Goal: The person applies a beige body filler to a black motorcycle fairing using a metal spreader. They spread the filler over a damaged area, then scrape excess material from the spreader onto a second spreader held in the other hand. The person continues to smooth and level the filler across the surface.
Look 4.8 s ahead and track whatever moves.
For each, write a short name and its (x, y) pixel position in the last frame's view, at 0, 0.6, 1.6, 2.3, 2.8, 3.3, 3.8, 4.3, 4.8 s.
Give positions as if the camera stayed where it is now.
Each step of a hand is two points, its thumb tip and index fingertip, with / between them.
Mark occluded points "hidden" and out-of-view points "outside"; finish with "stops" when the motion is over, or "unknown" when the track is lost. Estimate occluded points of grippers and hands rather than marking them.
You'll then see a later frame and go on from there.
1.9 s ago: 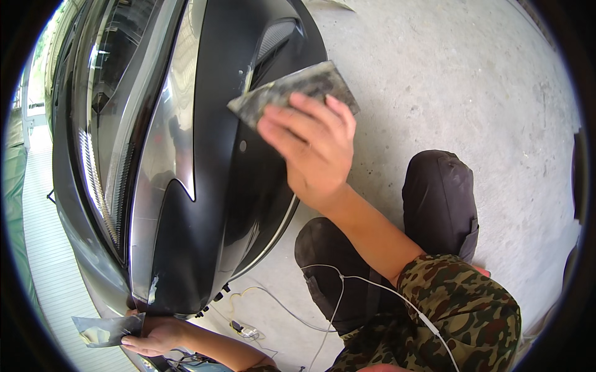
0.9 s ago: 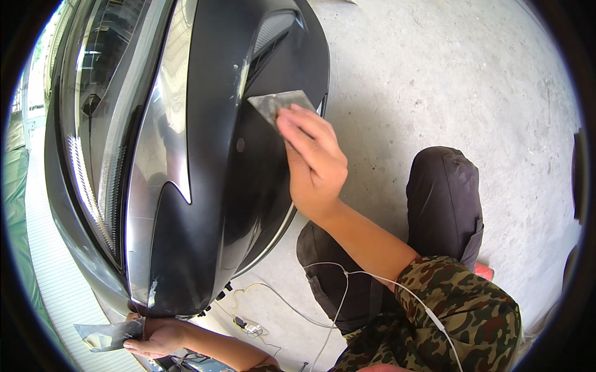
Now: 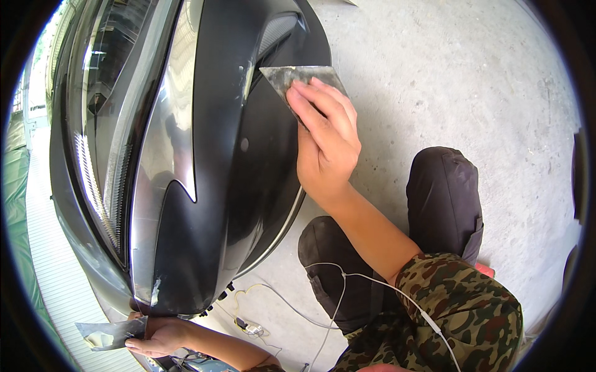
angled metal spreader: (305, 88) (317, 83) (312, 97) (275, 71) (291, 69) (286, 99) (267, 102) (296, 174) (255, 271)
metal spreader with beige filler blob: (110, 335) (114, 332) (123, 288) (125, 325) (120, 330) (117, 330) (114, 333) (177, 276) (243, 268)
left hand: (125, 340)/(126, 329) (129, 338)/(126, 330) (136, 309)/(135, 292) (140, 322)/(130, 335) (137, 338)/(129, 336) (132, 339)/(126, 332) (131, 335)/(126, 339) (191, 302)/(183, 289) (249, 291)/(240, 271)
right hand: (301, 116)/(288, 95) (313, 112)/(300, 90) (324, 94)/(319, 61) (283, 99)/(281, 66) (300, 97)/(294, 65) (298, 128)/(288, 103) (273, 138)/(258, 111) (309, 186)/(291, 183) (277, 285)/(252, 292)

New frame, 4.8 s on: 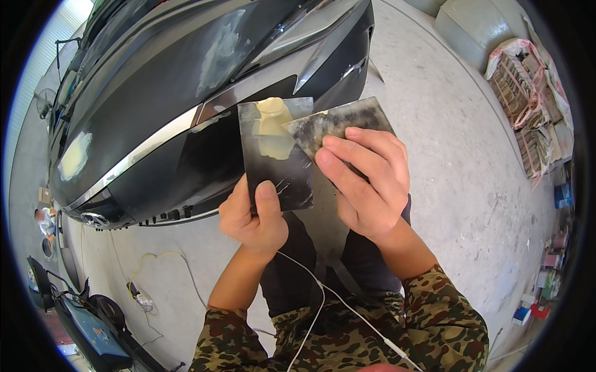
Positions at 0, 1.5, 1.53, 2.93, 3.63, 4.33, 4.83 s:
angled metal spreader: (342, 132) (355, 77) (353, 77) (337, 92) (344, 87) (347, 89) (337, 94)
metal spreader with beige filler blob: (277, 153) (76, 151) (75, 152) (73, 144) (66, 151) (73, 142) (72, 142)
left hand: (263, 184)/(260, 160) (81, 174)/(83, 170) (80, 176)/(86, 172) (77, 167)/(95, 174) (71, 172)/(78, 162) (72, 163)/(90, 171) (73, 165)/(91, 172)
right hand: (328, 172)/(320, 154) (351, 89)/(359, 77) (347, 89)/(356, 78) (325, 105)/(335, 90) (335, 99)/(343, 85) (340, 105)/(351, 90) (324, 111)/(336, 93)

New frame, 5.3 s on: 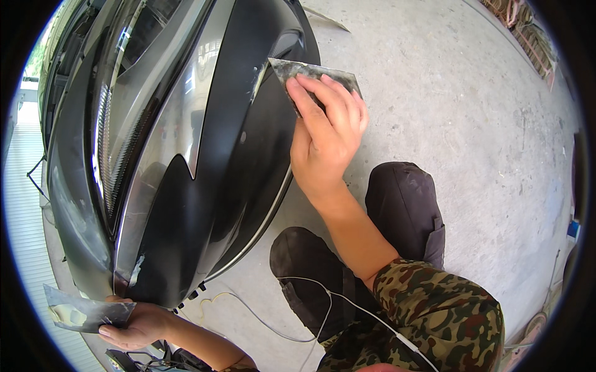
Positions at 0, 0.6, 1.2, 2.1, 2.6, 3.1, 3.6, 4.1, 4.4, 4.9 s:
angled metal spreader: (317, 84) (313, 87) (298, 94) (292, 98) (283, 113) (288, 109) (285, 98) (297, 89) (289, 79) (280, 94)
left hand: (96, 327)/(109, 321) (95, 327)/(108, 320) (94, 327)/(108, 320) (93, 327)/(105, 321) (97, 326)/(104, 319) (102, 322)/(96, 315) (101, 315)/(95, 318) (104, 308)/(91, 325) (98, 305)/(89, 322) (100, 299)/(89, 325)
right hand: (302, 108)/(291, 87) (294, 108)/(282, 90) (281, 119)/(267, 102) (275, 126)/(262, 109) (268, 140)/(254, 123) (275, 135)/(260, 118) (273, 123)/(258, 106) (283, 119)/(271, 100) (291, 103)/(288, 80) (284, 122)/(281, 99)

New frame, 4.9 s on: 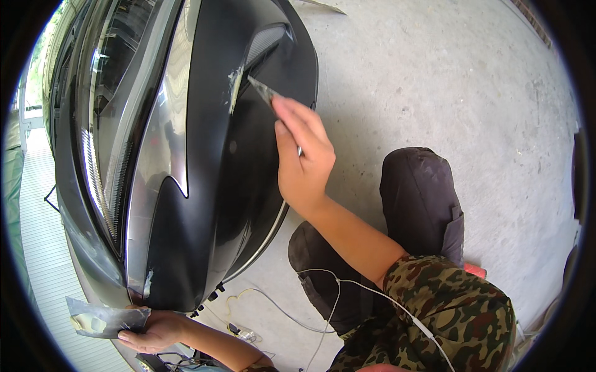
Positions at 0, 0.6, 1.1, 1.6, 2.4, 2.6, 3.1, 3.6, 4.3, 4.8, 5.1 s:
angled metal spreader: (271, 98) (276, 81) (270, 111) (254, 127) (282, 111) (301, 84) (292, 99) (280, 116) (280, 116) (286, 97) (288, 102)
left hand: (126, 307)/(116, 331) (124, 317)/(115, 331) (123, 315)/(113, 334) (121, 321)/(111, 332) (122, 334)/(119, 323) (120, 334)/(117, 322) (117, 332)/(116, 324) (121, 324)/(110, 328) (120, 331)/(114, 324) (120, 327)/(110, 326) (117, 327)/(109, 328)
right hand: (280, 125)/(273, 103) (282, 111)/(276, 87) (277, 139)/(271, 116) (254, 151)/(246, 133) (277, 136)/(251, 115) (288, 111)/(267, 89) (277, 134)/(256, 117) (264, 153)/(252, 139) (264, 151)/(248, 139) (272, 132)/(252, 120) (270, 142)/(255, 132)

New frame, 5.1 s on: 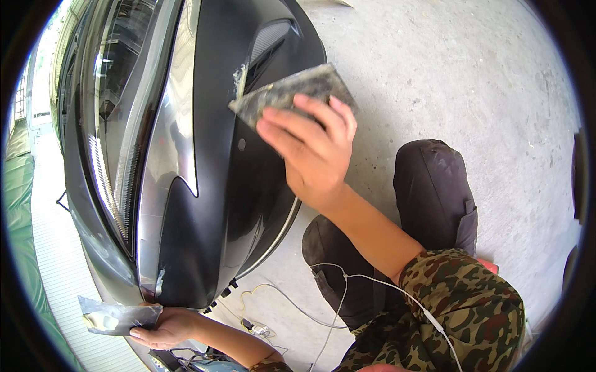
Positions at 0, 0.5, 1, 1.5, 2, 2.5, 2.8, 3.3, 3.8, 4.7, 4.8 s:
angled metal spreader: (295, 99) (291, 115) (293, 93) (310, 72) (306, 68) (307, 63) (282, 75) (264, 86) (277, 107) (271, 126) (273, 128)
right hand: (279, 140)/(263, 130) (275, 152)/(259, 143) (282, 129)/(260, 120) (298, 100)/(277, 87) (286, 104)/(269, 92) (311, 89)/(290, 69) (287, 86)/(281, 64) (276, 106)/(268, 86) (289, 127)/(279, 110) (277, 152)/(266, 137) (283, 151)/(271, 137)

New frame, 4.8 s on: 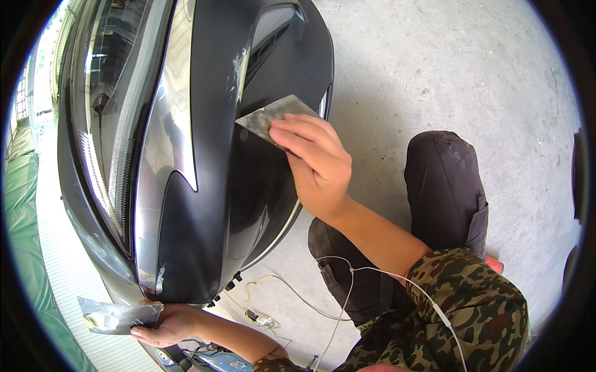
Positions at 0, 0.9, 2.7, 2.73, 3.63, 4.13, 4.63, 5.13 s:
angled metal spreader: (277, 119) (281, 110) (346, 119) (346, 120) (427, 128) (413, 140) (405, 147) (416, 170)
metal spreader with beige filler blob: (117, 317) (118, 316) (145, 298) (156, 295) (338, 138) (325, 126) (313, 140) (354, 153)
left hand: (132, 329)/(132, 319) (131, 328)/(132, 318) (146, 316)/(138, 300) (161, 313)/(151, 295) (354, 162)/(351, 149) (340, 148)/(345, 135) (327, 163)/(329, 146) (347, 173)/(356, 158)
right hand: (287, 143)/(275, 129) (285, 137)/(271, 124) (362, 113)/(347, 90) (363, 114)/(348, 91) (445, 139)/(432, 110) (430, 164)/(419, 147) (405, 126)/(396, 114) (397, 142)/(374, 115)

